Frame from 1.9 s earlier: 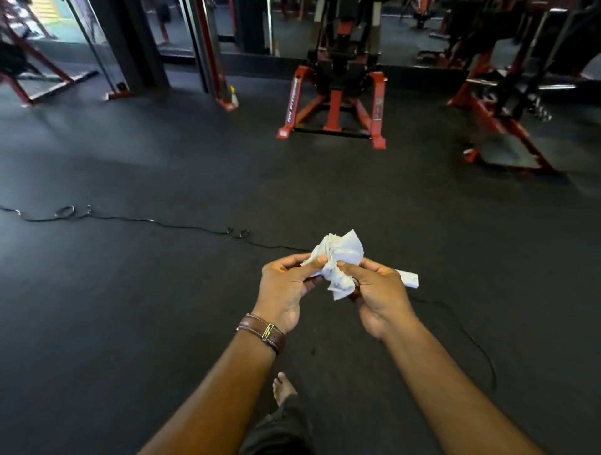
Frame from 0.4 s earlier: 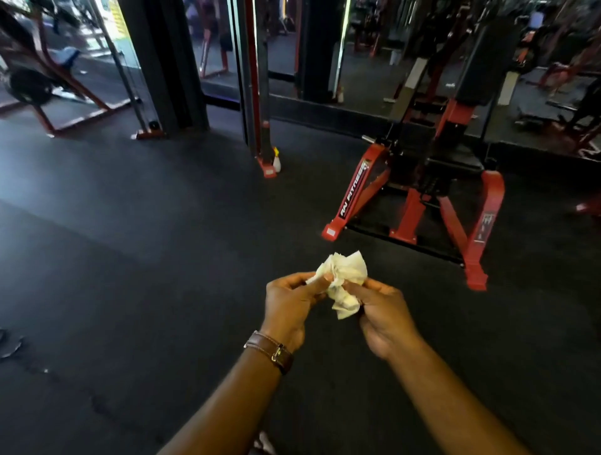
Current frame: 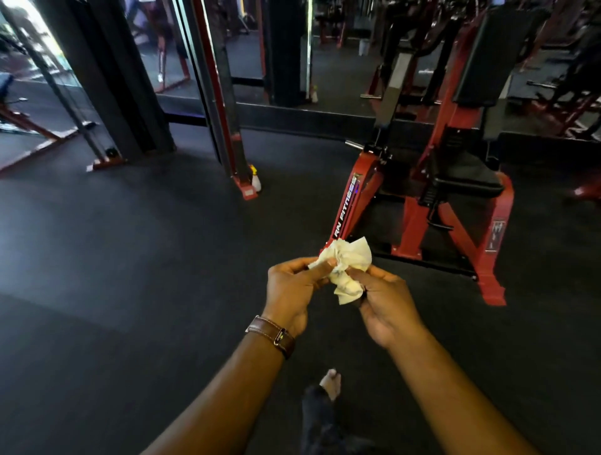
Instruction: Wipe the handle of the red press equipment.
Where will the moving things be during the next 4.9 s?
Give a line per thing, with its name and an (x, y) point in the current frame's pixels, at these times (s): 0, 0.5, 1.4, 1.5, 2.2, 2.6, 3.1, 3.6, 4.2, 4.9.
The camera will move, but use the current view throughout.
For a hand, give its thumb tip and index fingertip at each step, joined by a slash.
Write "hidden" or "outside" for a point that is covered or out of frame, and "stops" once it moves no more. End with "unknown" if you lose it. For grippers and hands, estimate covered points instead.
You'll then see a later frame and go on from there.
crumpled white tissue: (345, 265) (322, 142) (327, 76) (333, 70) (369, 50) (383, 44) (388, 48) (387, 44) (394, 49) (390, 44)
left hand: (330, 255)/(328, 253) (313, 139)/(313, 141) (323, 70)/(323, 74) (329, 67)/(329, 69) (366, 49)/(367, 50) (381, 44)/(381, 46) (384, 40)/(391, 44) (385, 40)/(393, 46) (383, 43)/(393, 52) (384, 39)/(396, 43)
right hand: (341, 261)/(339, 249) (321, 144)/(321, 141) (325, 74)/(328, 77) (332, 71)/(334, 73) (368, 49)/(368, 49) (380, 41)/(382, 42) (386, 53)/(391, 46) (390, 44)/(391, 40) (396, 50)/(392, 48) (391, 44)/(392, 43)

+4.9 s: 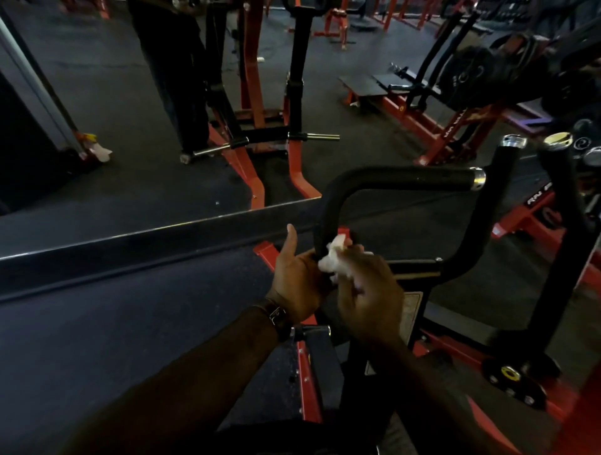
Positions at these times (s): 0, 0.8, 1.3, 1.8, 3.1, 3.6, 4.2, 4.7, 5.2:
crumpled white tissue: (333, 255) (305, 244) (313, 252) (333, 233) (314, 196) (366, 168) (375, 161) (345, 163) (352, 181)
left hand: (294, 226)/(351, 243) (288, 222)/(341, 243) (299, 223)/(337, 242) (318, 229)/(340, 238) (294, 185)/(344, 204) (306, 189)/(347, 206) (323, 190)/(354, 218) (327, 184)/(350, 199) (326, 187)/(345, 208)
right hand: (346, 264)/(342, 251) (301, 248)/(307, 239) (313, 253)/(318, 243) (350, 207)/(335, 212) (320, 199)/(315, 188) (362, 191)/(367, 165) (371, 181)/(376, 168) (345, 176)/(345, 164) (342, 204)/(351, 179)

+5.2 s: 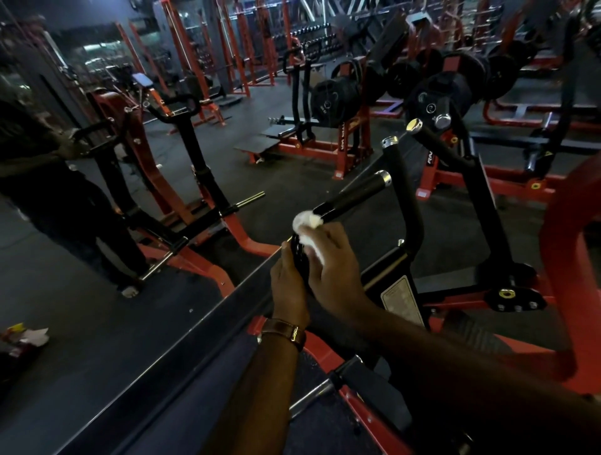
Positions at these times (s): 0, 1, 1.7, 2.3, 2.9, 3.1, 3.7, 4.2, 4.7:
crumpled white tissue: (307, 228) (309, 200) (320, 203) (347, 217) (337, 203) (326, 201) (327, 201) (352, 216) (355, 189)
left hand: (291, 243)/(313, 249) (297, 206)/(307, 219) (297, 205)/(309, 226) (296, 206)/(309, 229) (316, 202)/(313, 221) (310, 204)/(310, 219) (305, 206)/(309, 222) (324, 228)/(313, 205) (326, 223)/(316, 204)
right hand: (311, 248)/(305, 227) (319, 217)/(315, 205) (329, 227)/(328, 203) (339, 227)/(330, 219) (329, 212)/(327, 207) (337, 205)/(337, 199) (338, 207)/(336, 194) (350, 217)/(341, 213) (356, 210)/(353, 187)

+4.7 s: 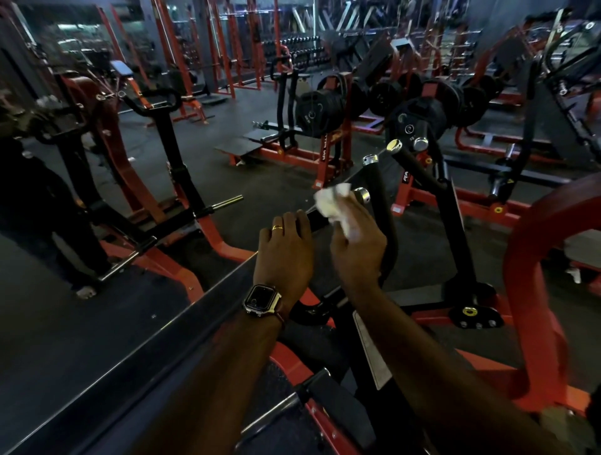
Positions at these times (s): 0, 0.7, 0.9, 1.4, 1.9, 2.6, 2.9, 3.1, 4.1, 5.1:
crumpled white tissue: (334, 205) (339, 198) (341, 194) (353, 182) (363, 196) (353, 189) (349, 186) (340, 199) (378, 214) (379, 253)
left hand: (302, 238)/(293, 217) (311, 229)/(299, 214) (313, 226)/(300, 214) (331, 216)/(319, 211) (331, 214)/(321, 209) (333, 216)/(323, 211) (331, 217)/(327, 211) (325, 221)/(322, 214) (344, 239)/(342, 224) (377, 277)/(365, 270)
right hand: (334, 226)/(332, 202) (345, 211)/(342, 193) (353, 210)/(349, 188) (362, 192)/(355, 186) (365, 188)/(354, 195) unknown

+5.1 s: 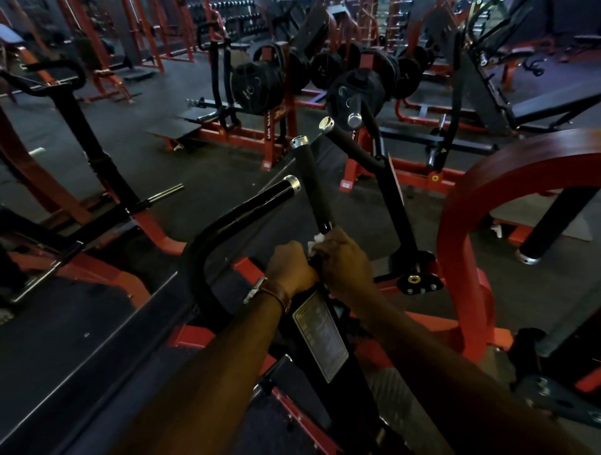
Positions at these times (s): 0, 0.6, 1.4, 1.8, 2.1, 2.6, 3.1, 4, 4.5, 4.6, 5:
crumpled white tissue: (316, 244) (337, 236) (324, 233) (330, 239) (323, 216) (325, 208) (315, 226) hidden hidden hidden (317, 162)
left hand: (317, 270)/(305, 264) (334, 284)/(311, 269) (324, 267)/(312, 268) (328, 268)/(320, 266) (331, 264)/(332, 262) (330, 264)/(328, 261) (338, 256)/(326, 264) unknown
right hand: (312, 254)/(314, 253) (336, 239)/(322, 241) (332, 243)/(327, 237) (333, 252)/(325, 242) (326, 227)/(322, 218) (329, 220)/(328, 208) (323, 217)/(311, 222) unknown

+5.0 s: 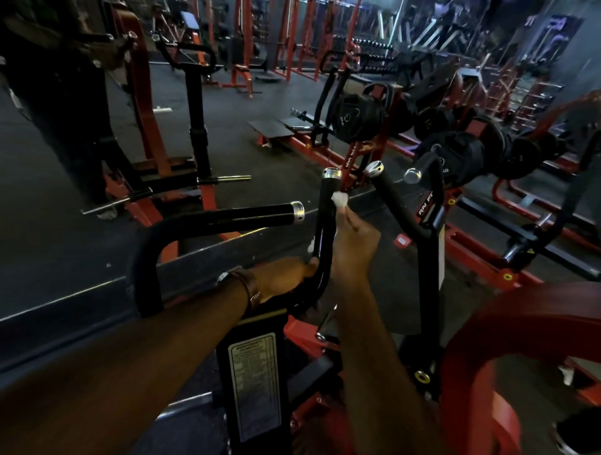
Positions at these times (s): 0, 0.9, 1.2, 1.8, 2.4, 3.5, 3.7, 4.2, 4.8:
crumpled white tissue: (338, 201) (338, 199) (322, 213) (327, 183) (324, 211) (322, 166) (326, 183) (321, 173) (322, 175)
left hand: (319, 261)/(319, 282) (323, 238)/(333, 268) (325, 238)/(338, 258) (337, 271)/(336, 263) (336, 260)/(336, 265) (328, 238)/(334, 238) (331, 235)/(336, 235) (328, 239)/(331, 240) (334, 258)/(335, 256)
right hand: (334, 206)/(327, 210) (336, 212)/(325, 212) (318, 222)/(320, 200) (336, 189)/(337, 180) (327, 217)/(312, 210) (330, 182)/(325, 175) (326, 202)/(323, 187) (331, 170)/(324, 171) (321, 194)/(319, 181)

